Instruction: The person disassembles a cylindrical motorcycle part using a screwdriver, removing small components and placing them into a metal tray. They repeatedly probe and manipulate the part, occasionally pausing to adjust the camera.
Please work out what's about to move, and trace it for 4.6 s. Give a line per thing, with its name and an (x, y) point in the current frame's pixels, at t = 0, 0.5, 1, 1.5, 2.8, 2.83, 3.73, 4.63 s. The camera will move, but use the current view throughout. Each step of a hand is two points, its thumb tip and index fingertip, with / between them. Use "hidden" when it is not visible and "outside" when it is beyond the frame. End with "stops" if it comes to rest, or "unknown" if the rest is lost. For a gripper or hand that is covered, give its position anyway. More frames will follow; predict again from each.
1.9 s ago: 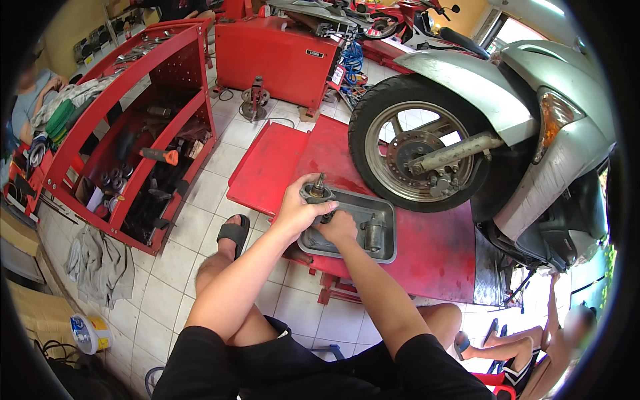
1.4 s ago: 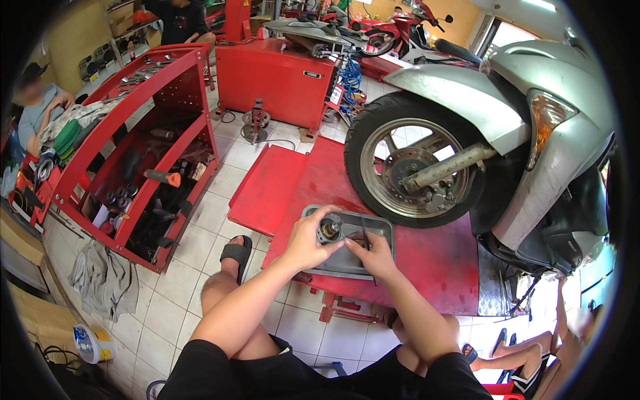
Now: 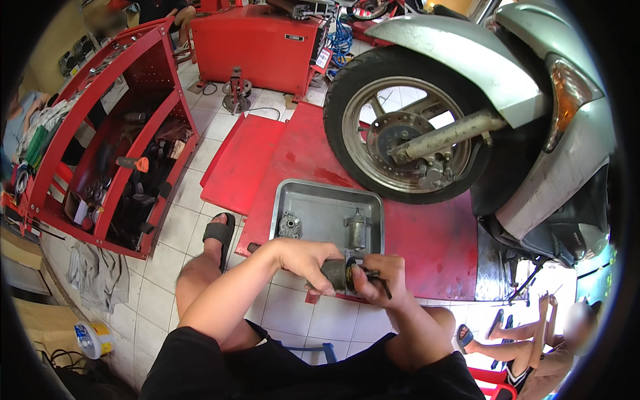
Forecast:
dark cylindrical motor housing: (335, 274) (285, 248) (295, 304) (298, 289) (291, 239) (293, 237) (298, 213) hidden
motor armature with shaft: (354, 272) (429, 216) (338, 222) (295, 201) stops
long black screwdriver: (380, 283) (434, 234) (344, 209) (308, 188) (422, 239) (431, 244) (470, 230) (422, 230)
left hand: (329, 296)/(329, 290) (284, 268)/(280, 255) (280, 312)/(284, 297) (282, 299)/(283, 283) (299, 262)/(297, 227) (299, 258)/(295, 225) (296, 221)/(295, 193) (322, 216)/(308, 191)
right hand: (352, 271)/(366, 276) (436, 204)/(423, 216) (338, 209)/(341, 219) (304, 189)/(308, 201) (409, 226)/(405, 230) (418, 228)/(412, 231) (461, 250)/(449, 248) (425, 237)/(418, 228)

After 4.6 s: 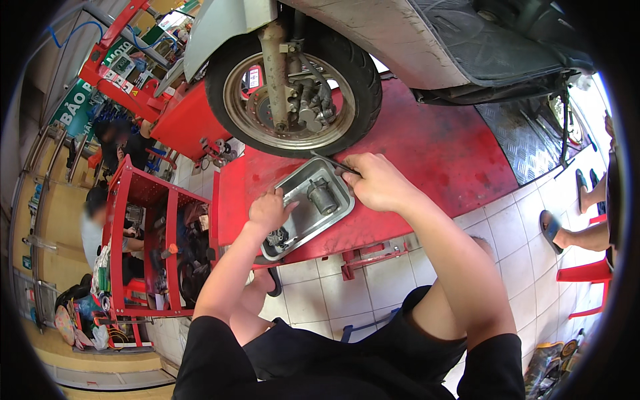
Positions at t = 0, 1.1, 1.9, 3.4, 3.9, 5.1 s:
long black screwdriver: (345, 168) (369, 171) (301, 231) (302, 242) (302, 242) (325, 217)
silver cylindrical starter motor: (322, 196) (297, 204) (261, 230) (278, 230) (276, 230) (288, 212)
left hand: (297, 206)/(277, 195) (290, 197)/(300, 189) (244, 212)/(266, 209) (264, 207)/(282, 210) (263, 208)/(278, 210) (271, 187)/(282, 189)
right hand: (349, 173)/(345, 168) (353, 158)/(340, 150) (294, 236)/(300, 248) (312, 251)/(310, 267) (311, 249)/(308, 266) (336, 234)/(334, 218)

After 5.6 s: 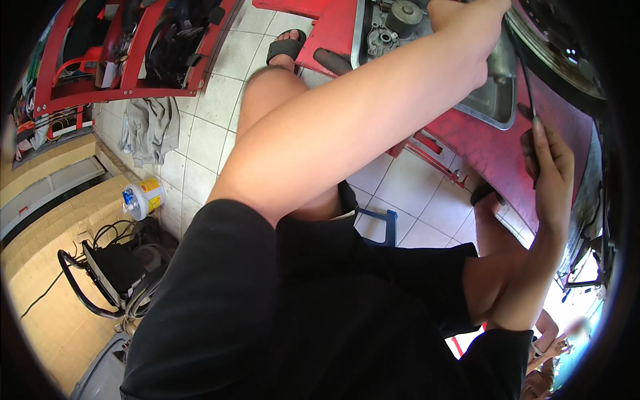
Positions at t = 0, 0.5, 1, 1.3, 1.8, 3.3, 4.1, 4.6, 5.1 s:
long black screwdriver: (532, 105) (475, 132) (467, 143) (467, 152) (469, 148) (460, 145) (471, 157) (467, 151) (476, 166)
silver cylindrical starter motor: (501, 55) (448, 85) (448, 85) (446, 88) (445, 84) (444, 83) (446, 84) (447, 83) (471, 103)
left hand: outside/(495, 15) (466, 42)/(455, 47) (472, 48)/(458, 57) (469, 49)/(454, 60) (465, 46)/(453, 59) (464, 42)/(454, 60) (466, 45)/(458, 61) (470, 48)/(461, 63) (498, 77)/(482, 87)
right hand: (529, 129)/(523, 115) (477, 163)/(478, 153) (464, 165)/(453, 156) (463, 153)/(448, 150) (464, 170)/(448, 145) (469, 155)/(448, 143) (472, 169)/(453, 151) (468, 161)/(453, 153) (477, 172)/(462, 162)

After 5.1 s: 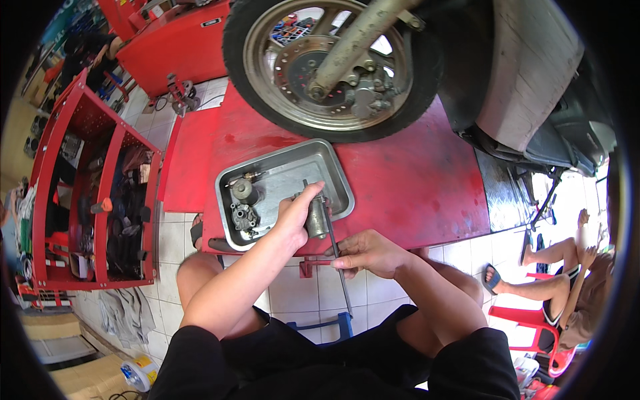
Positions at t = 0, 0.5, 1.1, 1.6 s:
silver cylindrical starter motor: (316, 215) (321, 208) (313, 183) (313, 187)
left hand: (320, 183)/(321, 194) (332, 178)/(327, 186) (334, 177)/(319, 172) (338, 186)/(316, 173)
right hand: (336, 261)/(329, 260) (339, 250)/(332, 244) (333, 248)/(334, 243) (337, 238)/(335, 238)

